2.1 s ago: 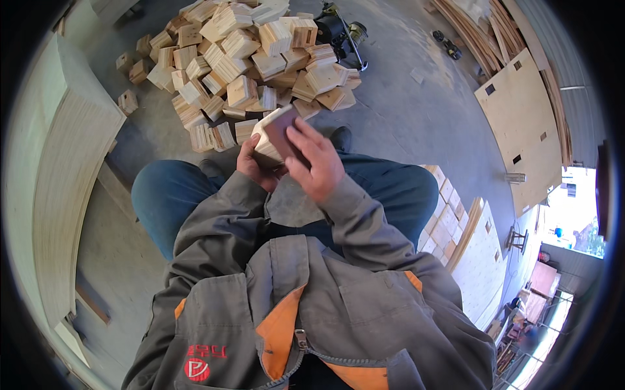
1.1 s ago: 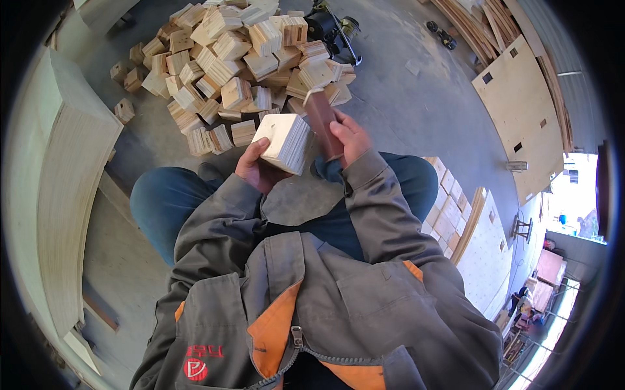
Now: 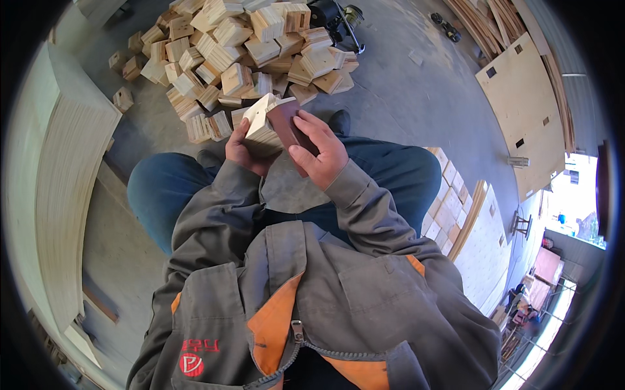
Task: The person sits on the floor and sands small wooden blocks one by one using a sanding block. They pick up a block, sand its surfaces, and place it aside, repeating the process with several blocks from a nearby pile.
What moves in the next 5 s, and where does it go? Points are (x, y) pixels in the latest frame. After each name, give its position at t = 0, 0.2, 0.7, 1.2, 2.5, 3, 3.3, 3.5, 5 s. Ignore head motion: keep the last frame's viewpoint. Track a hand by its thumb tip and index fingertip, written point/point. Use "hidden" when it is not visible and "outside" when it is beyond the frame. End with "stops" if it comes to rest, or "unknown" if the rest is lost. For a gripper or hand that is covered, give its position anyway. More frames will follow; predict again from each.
layered plywood block: (262, 127) (260, 123) (271, 128) (263, 129) (266, 125) (264, 124) (275, 128) (262, 126) (271, 129)
reddish-brown sanding block: (290, 131) (295, 137) (292, 98) (286, 120) (289, 109) (289, 141) (304, 99) (291, 142) (290, 110)
right hand: (295, 151)/(298, 120) (297, 156)/(301, 125) (291, 112)/(297, 91) (291, 138)/(294, 109) (293, 129)/(297, 101) (294, 164)/(293, 133) (306, 111)/(311, 92) (297, 159)/(300, 129) (292, 129)/(297, 103)

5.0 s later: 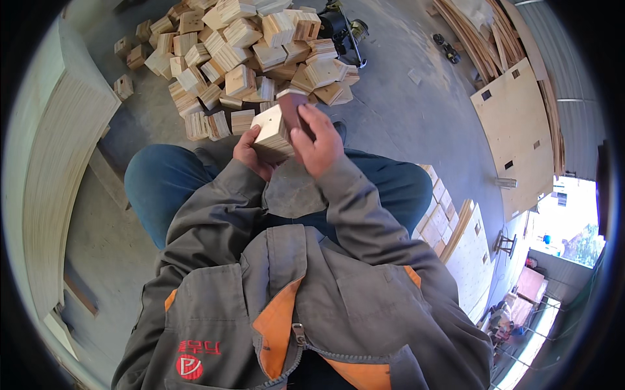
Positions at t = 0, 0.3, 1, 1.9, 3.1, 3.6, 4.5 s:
layered plywood block: (273, 135) (268, 133) (267, 131) (277, 136) (268, 132) (287, 139) (269, 136)
reddish-brown sanding block: (296, 117) (294, 140) (292, 151) (303, 108) (295, 132) (321, 129) (303, 136)
right hand: (296, 136)/(304, 111) (297, 156)/(304, 128) (295, 166)/(300, 136) (302, 126)/(311, 103) (296, 154)/(302, 126) (335, 132)/(324, 115) (310, 145)/(309, 123)

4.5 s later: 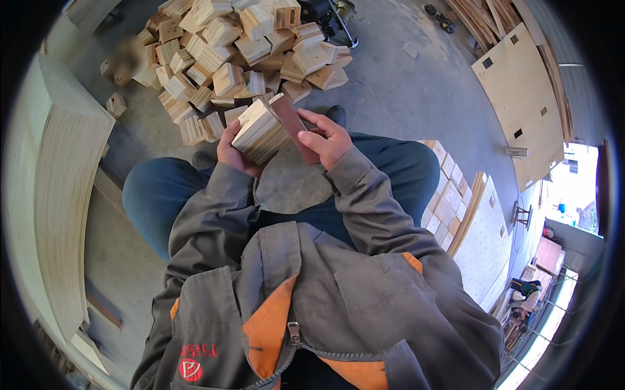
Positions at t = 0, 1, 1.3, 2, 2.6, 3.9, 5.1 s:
layered plywood block: (260, 132) (261, 131) (268, 134) (266, 132) (268, 136) (274, 136) (268, 136)
reddish-brown sanding block: (294, 128) (297, 133) (298, 122) (306, 142) (306, 147) (308, 145) (298, 118)
left hand: (235, 120)/(257, 114) (242, 123)/(264, 114) (247, 125)/(268, 118) (249, 124)/(264, 119) (253, 126)/(267, 122) (258, 127)/(267, 123) (242, 127)/(268, 116)
right hand: (301, 136)/(298, 113) (302, 137)/(302, 119) (303, 122)/(304, 110) (309, 137)/(304, 126) (309, 140)/(303, 130) (311, 136)/(307, 127) (301, 128)/(307, 103)

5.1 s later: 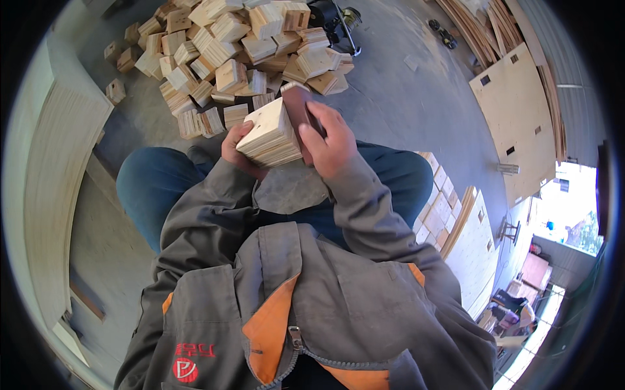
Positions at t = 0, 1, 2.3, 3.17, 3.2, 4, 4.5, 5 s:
layered plywood block: (270, 135) (245, 146) (226, 165) (224, 171) (224, 171) (233, 136) (235, 150) (243, 157)
reddish-brown sanding block: (302, 119) (292, 120) (308, 130) (303, 139) (303, 139) (320, 114) (281, 123) (272, 121)
left hand: (245, 123)/(270, 114) (213, 132)/(247, 119) (206, 131)/(253, 109) (205, 134)/(253, 111) (205, 134)/(253, 111) (205, 125)/(229, 110) (203, 130)/(221, 117) (212, 129)/(224, 122)
right hand: (304, 129)/(311, 105) (299, 131)/(301, 107) (320, 152)/(311, 123) (320, 161)/(310, 134) (320, 162)/(310, 135) (320, 115)/(328, 109) (277, 133)/(296, 109) (270, 130)/(287, 110)

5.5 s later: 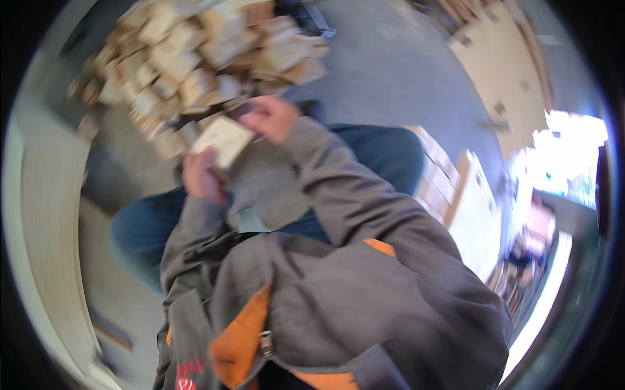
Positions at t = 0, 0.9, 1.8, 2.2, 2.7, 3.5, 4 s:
layered plywood block: (224, 143) (202, 104) (362, 60) stops
left hand: (204, 152)/(204, 144) (189, 153)/(183, 139) (214, 160)/(212, 158) (218, 163)/(217, 161) (221, 175)/(216, 174) (247, 176)/(244, 177) (254, 173)/(252, 174)
right hand: (243, 123)/(250, 106) (263, 128)/(264, 115) (418, 116)/(416, 111) (384, 146)/(383, 142) (373, 114)/(389, 111) (362, 71)/(380, 60) (360, 70)/(376, 64)

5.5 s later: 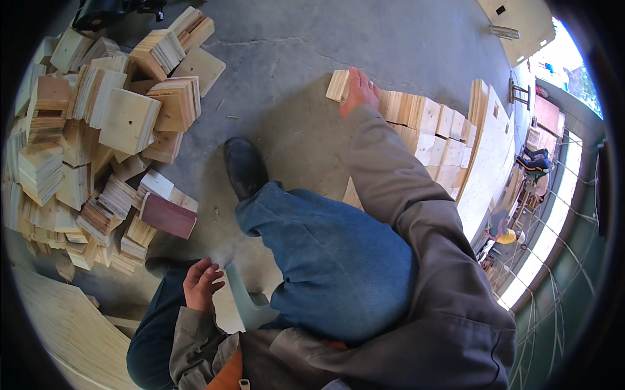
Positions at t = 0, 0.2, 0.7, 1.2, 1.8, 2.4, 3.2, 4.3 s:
layered plywood block: (342, 87) (351, 94) (354, 99) (357, 100) (357, 100) (357, 100) (357, 100) hidden
reddish-brown sanding block: (168, 215) (168, 215) (168, 215) (168, 215) (168, 215) (168, 215) (165, 206) (137, 99)
left hand: (210, 269)/(208, 261) (209, 268)/(207, 260) (210, 267)/(208, 259) (207, 270)/(206, 261) (199, 292)/(194, 277) (117, 381)/(99, 367) (131, 359)/(106, 342) (151, 344)/(124, 328)
right hand: (346, 99)/(353, 68) (356, 106)/(359, 76) (361, 107)/(360, 81) (351, 116)/(355, 84) (310, 157)/(305, 132) (283, 38)/outside (181, 229)/(174, 184) (152, 124)/(148, 55)

